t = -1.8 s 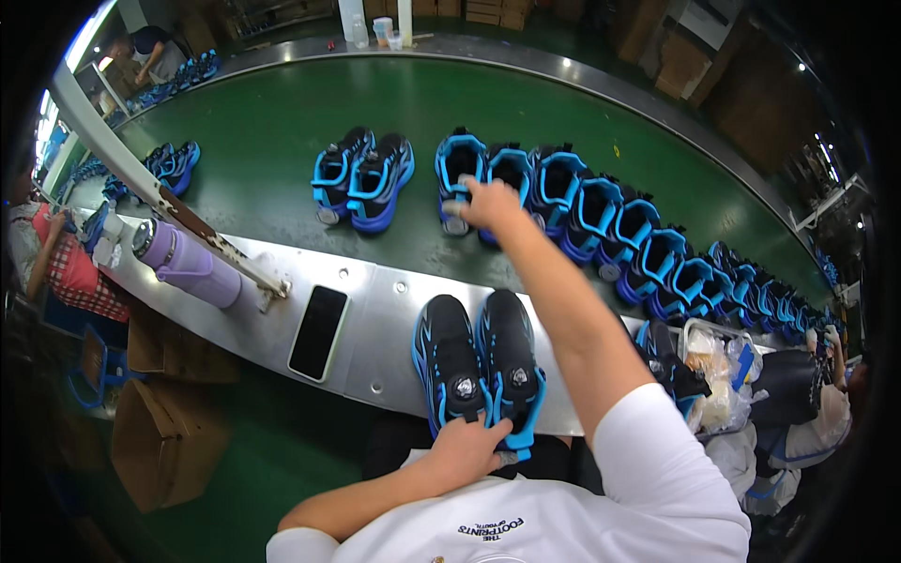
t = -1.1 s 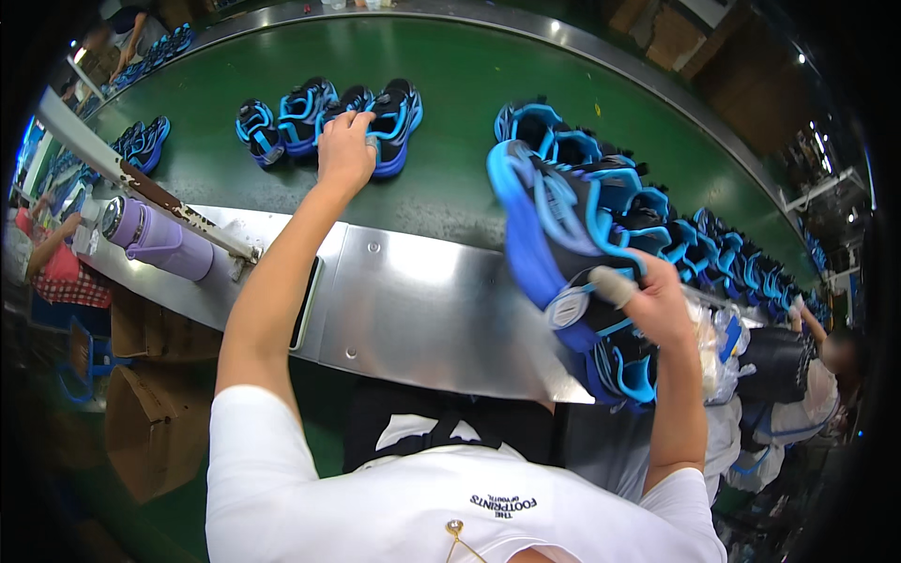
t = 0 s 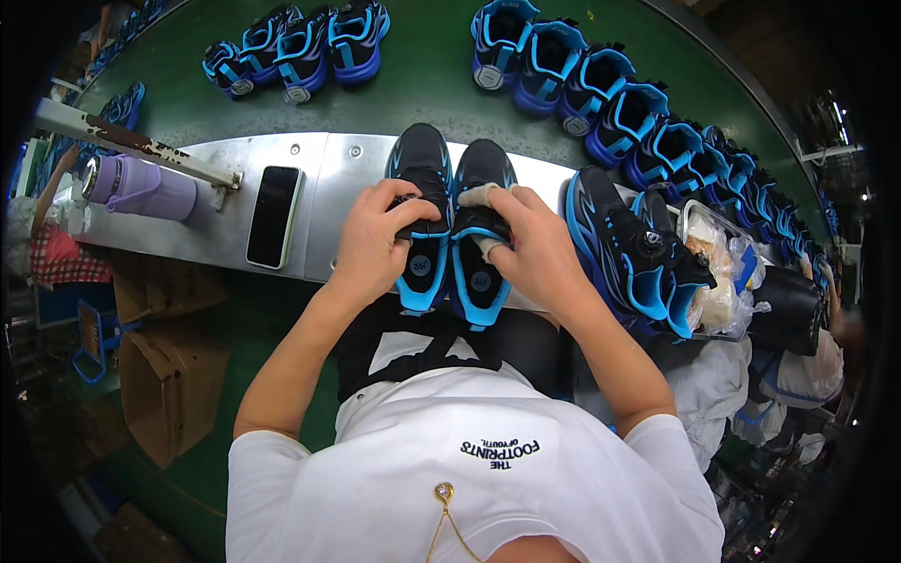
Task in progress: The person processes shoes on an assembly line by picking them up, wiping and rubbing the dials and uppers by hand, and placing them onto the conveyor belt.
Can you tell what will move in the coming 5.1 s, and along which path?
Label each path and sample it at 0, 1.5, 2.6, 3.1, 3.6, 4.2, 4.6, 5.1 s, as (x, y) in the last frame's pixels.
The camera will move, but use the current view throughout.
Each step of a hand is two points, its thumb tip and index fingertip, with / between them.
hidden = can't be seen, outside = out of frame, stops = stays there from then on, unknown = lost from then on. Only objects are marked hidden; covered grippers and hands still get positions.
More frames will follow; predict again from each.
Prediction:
pair of black and blue sneakers: (452, 218) (460, 228) (473, 233) (484, 235) (491, 230) (493, 231) (496, 232) (503, 235)
left hand: (398, 240)/(429, 217) (424, 230)/(425, 214) (437, 233)/(441, 211) (433, 225)/(431, 201) (482, 270)/(489, 272) (512, 273)/(510, 252) (495, 254)/(498, 253) (506, 260)/(510, 260)
right hand: (496, 249)/(477, 205) (473, 258)/(464, 234) (492, 252)/(474, 214) (487, 265)/(476, 234) (501, 249)/(487, 214) (486, 201)/(482, 182) (505, 253)/(488, 227) (509, 246)/(491, 216)

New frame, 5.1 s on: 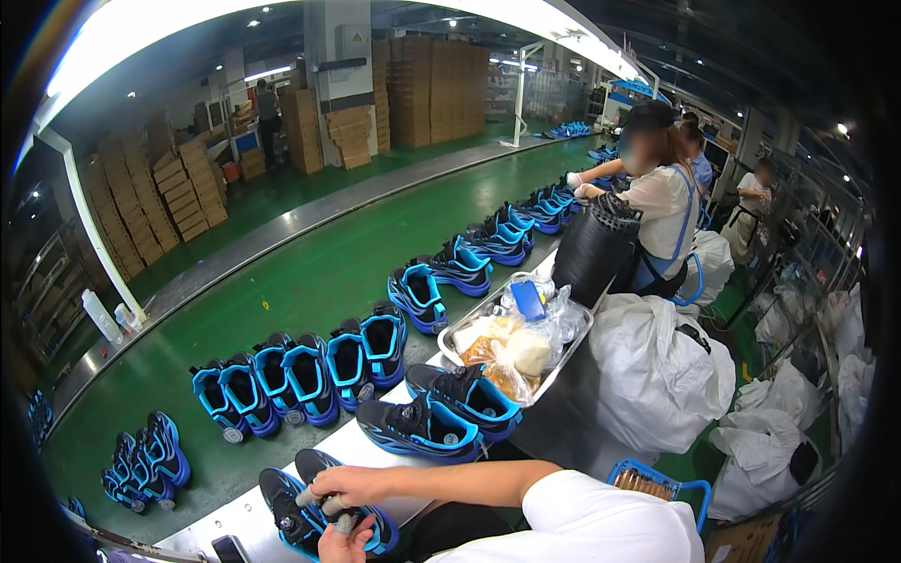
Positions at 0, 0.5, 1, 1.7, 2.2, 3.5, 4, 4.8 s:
pair of black and blue sneakers: (327, 507) (329, 502) (324, 509) (305, 515) (308, 534) (314, 517) (321, 527) (299, 525)
left hand: (345, 516)/(354, 512) (346, 513)/(357, 506) (351, 516)/(357, 504) (337, 520)/(347, 512) (290, 551)/(281, 535) (288, 534)/(277, 521) (298, 543)/(285, 528) (291, 558)/(301, 547)
right hand: (332, 511)/(306, 504) (340, 510)/(313, 497) (346, 494)/(335, 478) (340, 512)/(309, 501) (275, 506)/(266, 496) (277, 495)/(266, 487) (282, 499)/(270, 493) (287, 540)/(265, 534)

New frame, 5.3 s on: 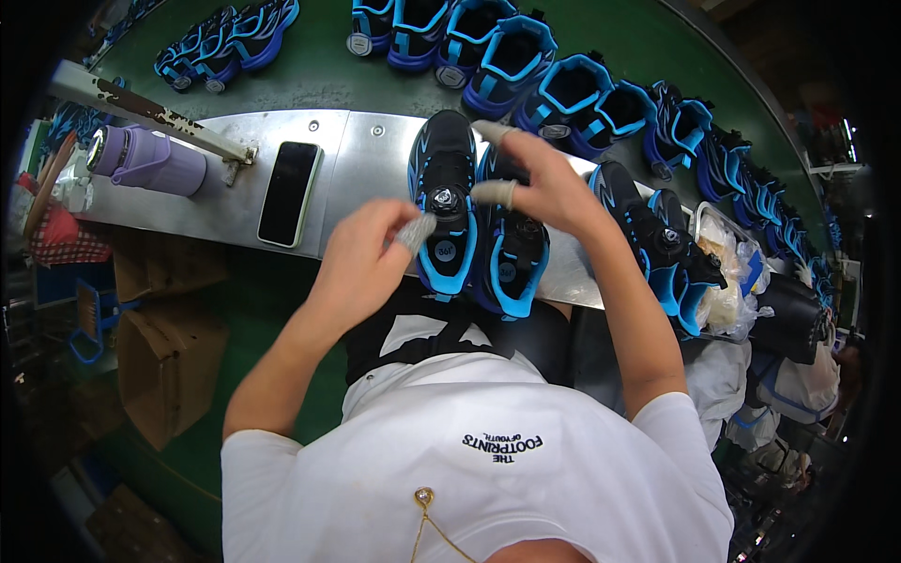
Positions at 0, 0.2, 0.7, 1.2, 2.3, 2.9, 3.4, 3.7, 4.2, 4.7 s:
pair of black and blue sneakers: (479, 211) (478, 226) (477, 212) (480, 211) (471, 207) (461, 43) stops
pair of black and blue sneakers: (398, 28) (398, 28) (398, 28) (398, 28) (398, 28) (398, 28) (321, 48) (369, 123) (462, 221) (461, 217)
pair of black and blue sneakers: (493, 56) (493, 56) (493, 56) (493, 56) (505, 69) (632, 86) (602, 81) stops
left hand: (412, 229)/(420, 215) (443, 228)/(432, 209) (437, 223)/(432, 200) (429, 221)/(457, 201) (438, 298)/(456, 266) (442, 40)/(455, 21) (309, 44)/(292, 50) (340, 150)/(337, 141) (424, 226)/(403, 172) (426, 262)/(466, 233)
right hand: (482, 187)/(485, 124) (450, 257)/(444, 198) (460, 229)/(446, 175) (450, 207)/(446, 157) (501, 99)/(520, 87) (652, 131)/(658, 115) (619, 203)/(615, 192) (485, 203)/(510, 99) (493, 219)/(488, 191) (509, 259)/(502, 211)

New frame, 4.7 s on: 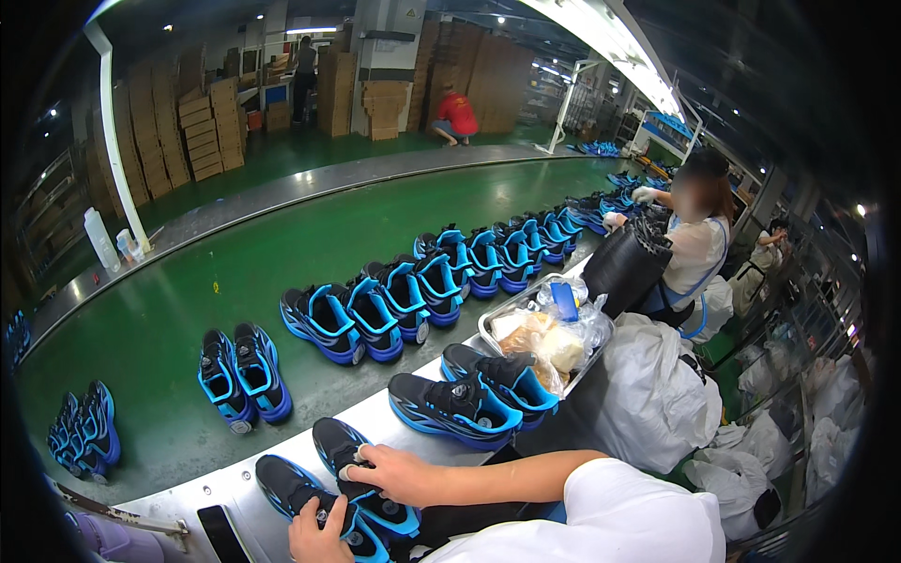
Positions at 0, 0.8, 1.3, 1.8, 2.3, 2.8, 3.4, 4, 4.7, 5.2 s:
pair of black and blue sneakers: (338, 490) (353, 486) (341, 487) (341, 486) (347, 482) (352, 488) (363, 483) (369, 483) (373, 474) (357, 483)
left hand: (333, 536)/(337, 504) (351, 522)/(345, 508) (327, 524)/(312, 496) (302, 512)/(309, 484) (312, 506)/(302, 480) (336, 512)/(339, 499) (343, 494)/(338, 487) (351, 496)/(338, 484) (352, 504)/(346, 486) (408, 506)/(408, 494)
right hand: (384, 493)/(346, 474) (387, 492)/(355, 478) (356, 489)/(332, 475) (355, 477)/(336, 469) (370, 482)/(351, 467) (380, 484)/(360, 479) (391, 478)/(374, 477) (399, 476)/(379, 465) (407, 478)/(372, 472) (396, 476)/(365, 463)

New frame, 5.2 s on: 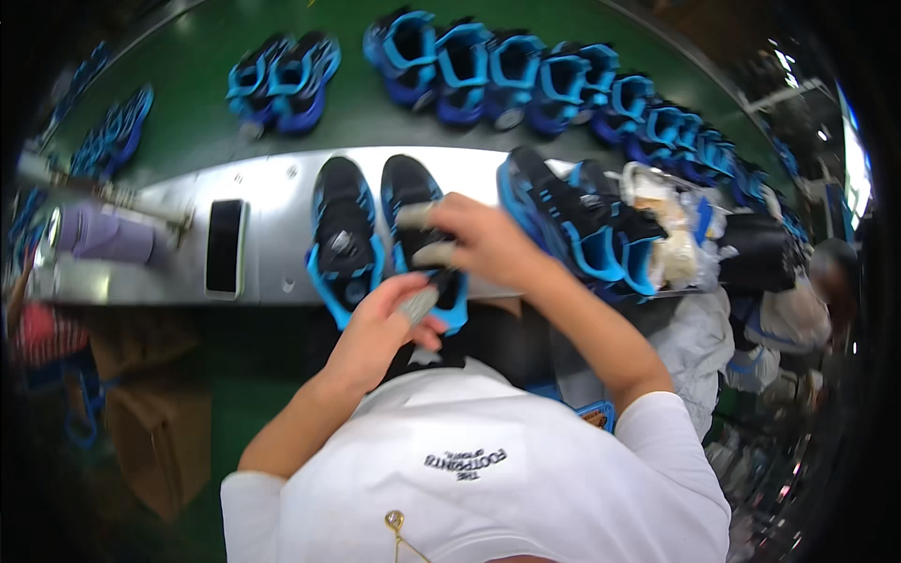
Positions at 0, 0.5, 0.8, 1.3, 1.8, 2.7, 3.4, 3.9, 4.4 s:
pair of black and blue sneakers: (384, 239) (352, 246) (356, 242) (357, 243) (362, 242) (343, 250) stops
left hand: (422, 298)/(431, 284) (402, 285)/(418, 273) (408, 281)/(422, 269) (407, 286)/(423, 266) (411, 284)/(425, 266) (326, 260)/(319, 233) (308, 266)/(311, 228) (303, 272)/(311, 224) (313, 261)/(311, 226)
right hand: (434, 254)/(410, 219) (406, 271)/(375, 231) (404, 266)/(377, 224) (406, 266)/(379, 235) (408, 263)/(388, 228) (394, 243)/(388, 193) (308, 194)/(297, 160) stops

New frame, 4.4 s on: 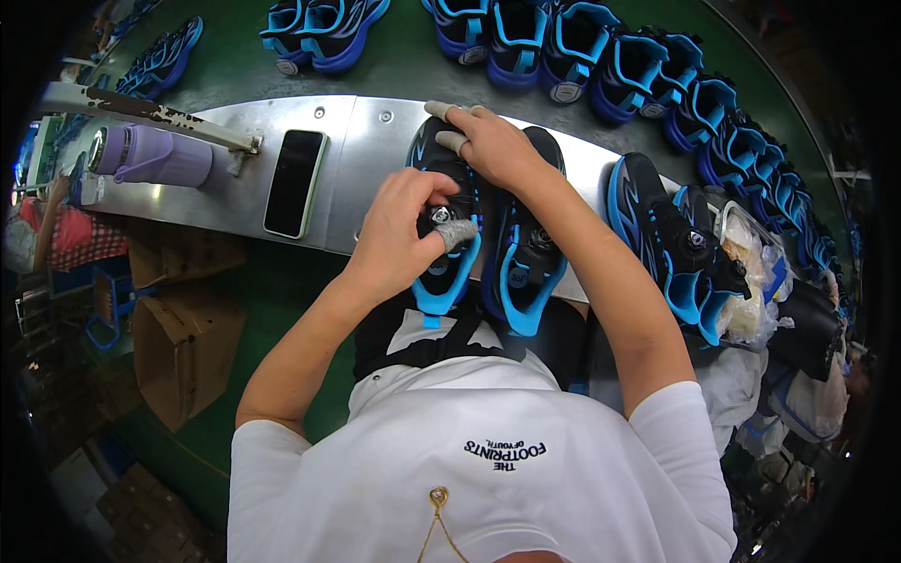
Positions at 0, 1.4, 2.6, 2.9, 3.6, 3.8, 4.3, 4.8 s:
pair of black and blue sneakers: (486, 220) (488, 220) (495, 231) (498, 232) (505, 239) stops
left hand: (452, 230)/(459, 190) (452, 319)/(467, 274) (448, 307)/(456, 298) (450, 232)/(446, 211) (431, 261)/(437, 230) (450, 305)/(466, 290) (459, 295)/(473, 269) (458, 294)/(473, 269)
right hand: (444, 138)/(435, 108) (512, 92)/(507, 78) (466, 254)/(449, 220) (465, 281)/(454, 200) (487, 260)/(459, 205) (475, 261)/(455, 219) (479, 257)/(473, 219) (483, 254)/(472, 219)

